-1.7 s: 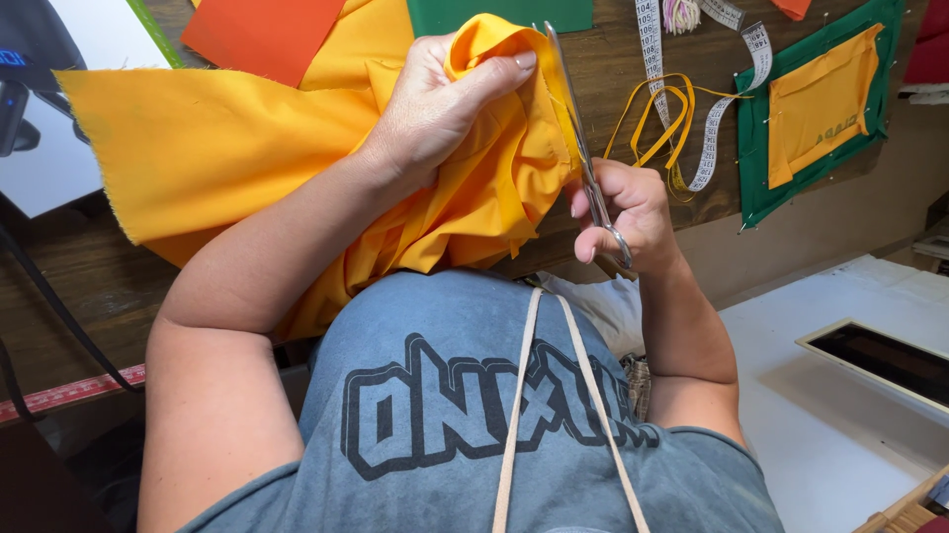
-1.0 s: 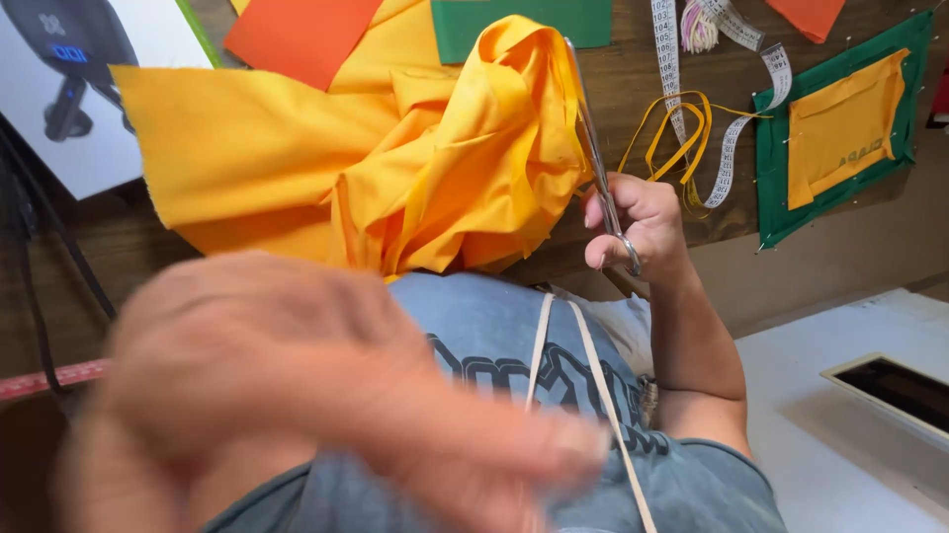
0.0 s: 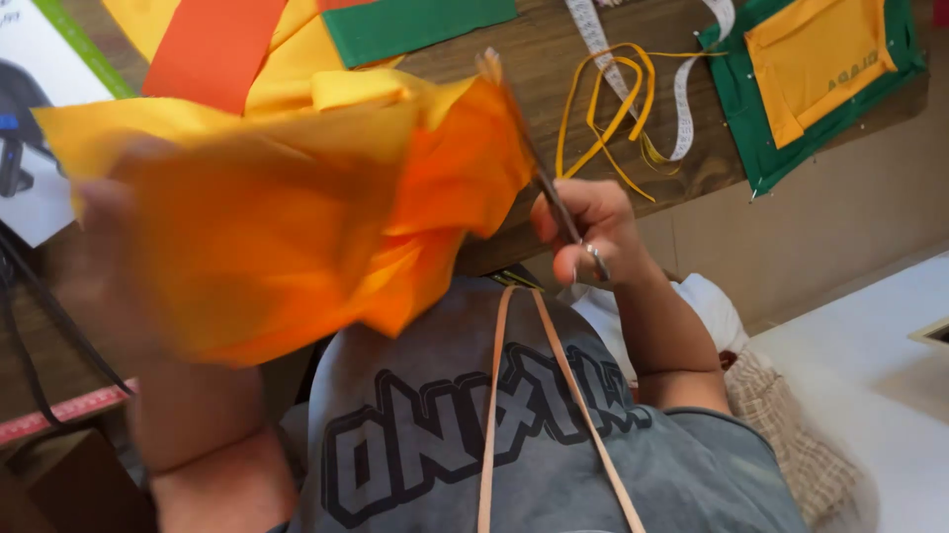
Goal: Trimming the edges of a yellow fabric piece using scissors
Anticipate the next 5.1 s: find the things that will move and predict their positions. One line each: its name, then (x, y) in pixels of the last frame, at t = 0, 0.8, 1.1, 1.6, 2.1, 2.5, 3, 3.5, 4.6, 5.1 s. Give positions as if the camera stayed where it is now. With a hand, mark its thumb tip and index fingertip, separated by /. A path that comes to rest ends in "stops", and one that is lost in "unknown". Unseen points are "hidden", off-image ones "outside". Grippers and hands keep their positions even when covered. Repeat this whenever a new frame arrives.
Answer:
large yellow fabric piece: (319, 215) (425, 217) (404, 205) (385, 191) (388, 188) (399, 198) (401, 191) (404, 185) (406, 189) (410, 192)
metal scissors: (544, 178) (555, 232) (563, 230) (572, 248) (573, 246) (570, 239) (565, 214) (564, 195) (562, 193) (559, 180)
left hand: (174, 190)/(159, 178) (487, 167)/(529, 87) (431, 154)/(436, 110) (395, 9)/outside (454, 31)/(436, 18) (461, 87)/(466, 60) (468, 101)/(462, 83) (471, 78)/(466, 66) (473, 80)/(469, 65) (488, 96)/(478, 80)
right hand: (566, 274)/(549, 237) (552, 311)/(542, 290) (563, 306)/(551, 289) (562, 317)/(561, 304) (578, 326)/(562, 304) (579, 317)/(566, 294) (575, 306)/(570, 271) (581, 283)/(560, 237) (557, 283)/(565, 250) (563, 272)/(566, 229)

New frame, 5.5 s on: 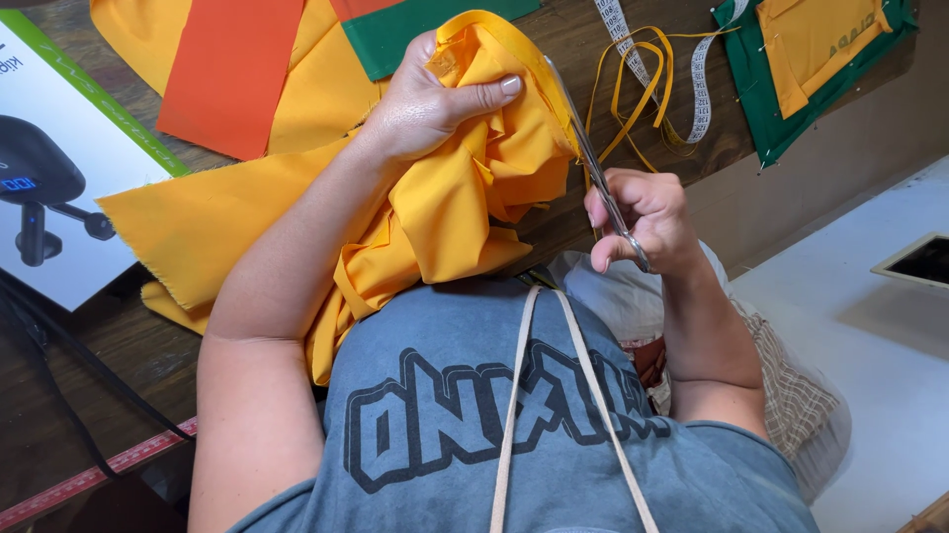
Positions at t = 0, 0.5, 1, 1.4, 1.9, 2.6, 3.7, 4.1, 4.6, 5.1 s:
large yellow fabric piece: (437, 192) (441, 202) (435, 204) (434, 207) (439, 212) (436, 212) (296, 221) (429, 172) (434, 188) (453, 190)
metal scissors: (595, 170) (594, 160) (596, 152) (604, 159) (591, 152) (617, 151) (642, 264) (590, 256) (619, 258) (611, 250)
left hand: (519, 86)/(508, 76) (539, 105)/(525, 80) (540, 105)/(527, 77) (531, 89)/(511, 88) (542, 97)/(529, 110) (476, 131)/(443, 39) (341, 42)/(336, 16) (495, 38)/(453, 10) (484, 64)/(498, 35) (536, 96)/(549, 87)
right hand: (598, 267)/(603, 225) (616, 267)/(593, 209) (605, 256)/(604, 211) (612, 263)/(614, 219) (617, 261)/(602, 206) (638, 250)/(637, 208) (692, 348)/(644, 309) (583, 331)/(580, 305) (622, 330)/(607, 308) (620, 329)/(596, 299)

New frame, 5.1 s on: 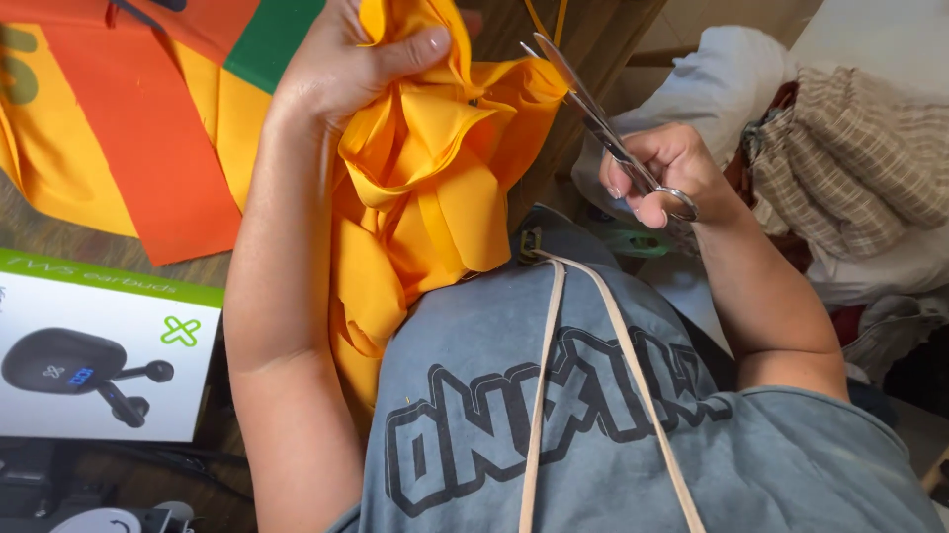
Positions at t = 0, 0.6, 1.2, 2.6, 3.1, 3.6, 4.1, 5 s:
large yellow fabric piece: (430, 178) (435, 170) (437, 160) (356, 217) (362, 212) (359, 212) (369, 216) (374, 222)
metal scissors: (611, 139) (597, 142) (576, 102) (425, 76) (442, 74) (452, 76) (434, 78) (426, 85)
left hand: (447, 40)/(457, 18) (468, 49)/(457, 21) outside/(440, 21) (246, 78)/(258, 56) (256, 74)/(276, 59) (265, 77)/(284, 56) (285, 80)/(307, 68) (312, 91)/(331, 85)
right hand: (658, 216)/(624, 192) (633, 229)/(609, 198) (625, 194)/(589, 164) (478, 140)/(481, 106) (485, 141)/(501, 104) (504, 151)/(516, 110) (489, 151)/(484, 105) (491, 165)/(479, 110)

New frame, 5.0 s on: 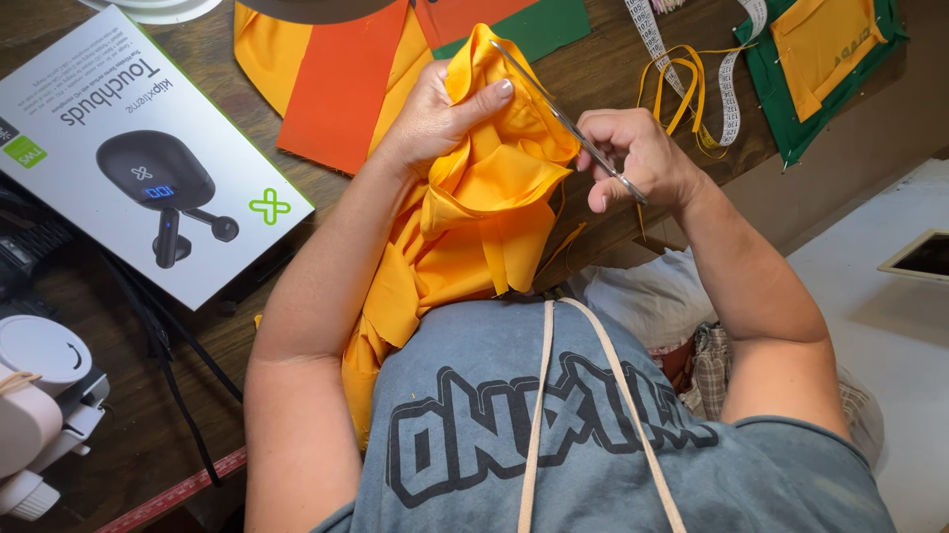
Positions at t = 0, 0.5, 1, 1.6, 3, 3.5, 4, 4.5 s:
large yellow fabric piece: (474, 204) (475, 207) (474, 204) (474, 209) (450, 200) (453, 208) stops
metal scissors: (575, 132) (574, 129) (580, 133) (572, 126) (590, 149) stops
left hand: (508, 86)/(511, 93) (513, 93)/(519, 98) (498, 62)/(499, 73) (511, 73)/(495, 92) (484, 86)/(470, 76) (500, 96)/(507, 91) (505, 94)/(504, 99) (513, 107)/(513, 107)
right hand: (599, 207)/(591, 172) (587, 207)/(594, 181) (591, 217)/(607, 188) (590, 202)/(587, 171) (618, 231)/(613, 200) (618, 231)/(601, 191) (613, 233)/(612, 195) (627, 236)/(607, 194)

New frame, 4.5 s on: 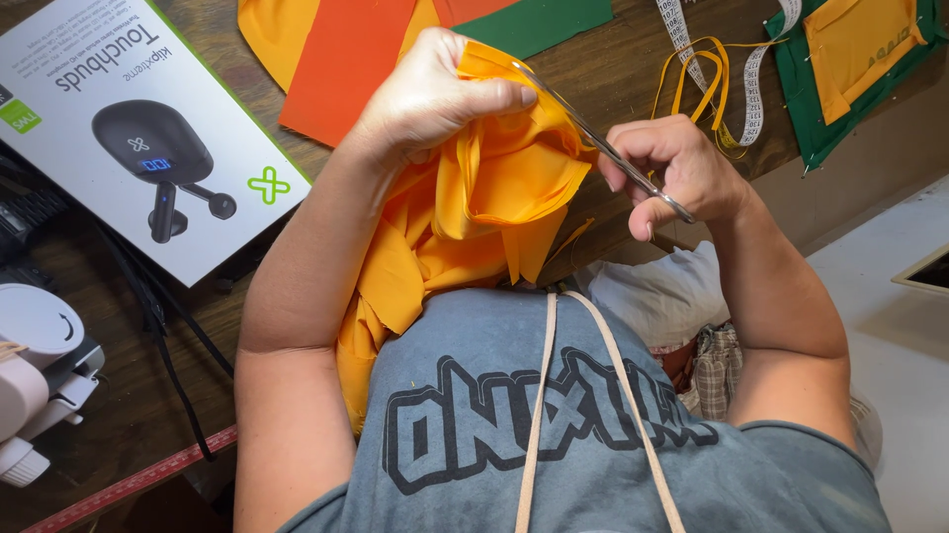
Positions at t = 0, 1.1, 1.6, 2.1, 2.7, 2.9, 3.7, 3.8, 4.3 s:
metal scissors: (602, 144) (602, 137) (604, 138) (607, 137) (599, 125) (606, 124) (600, 130) (598, 131) (593, 135)
left hand: (532, 96)/(532, 96) (537, 93)/(528, 111) (542, 101)/(527, 115) (541, 101)/(540, 112) (551, 108)/(571, 101) (563, 104)/(580, 92) (564, 131)/(536, 146) (560, 128)/(547, 142) (570, 141)/(560, 146)
right hand: (643, 238)/(624, 192) (638, 232)/(626, 183) (622, 232)/(639, 187) (629, 234)/(637, 185) (615, 228)/(626, 149) (616, 224)/(636, 144) (595, 220)/(637, 143) (593, 218)/(630, 141) (591, 229)/(637, 146)

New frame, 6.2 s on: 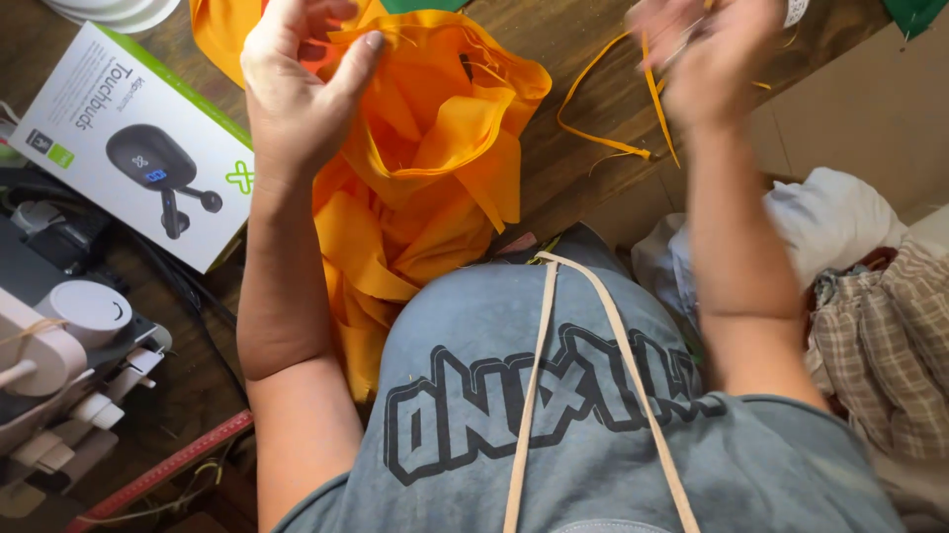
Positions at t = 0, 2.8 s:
large yellow fabric piece: (415, 170) (558, 109)
metal scissors: (685, 38) outside
left hand: (371, 34)/(347, 20) outside
right hand: (597, 26)/(620, 33) (835, 16)/outside

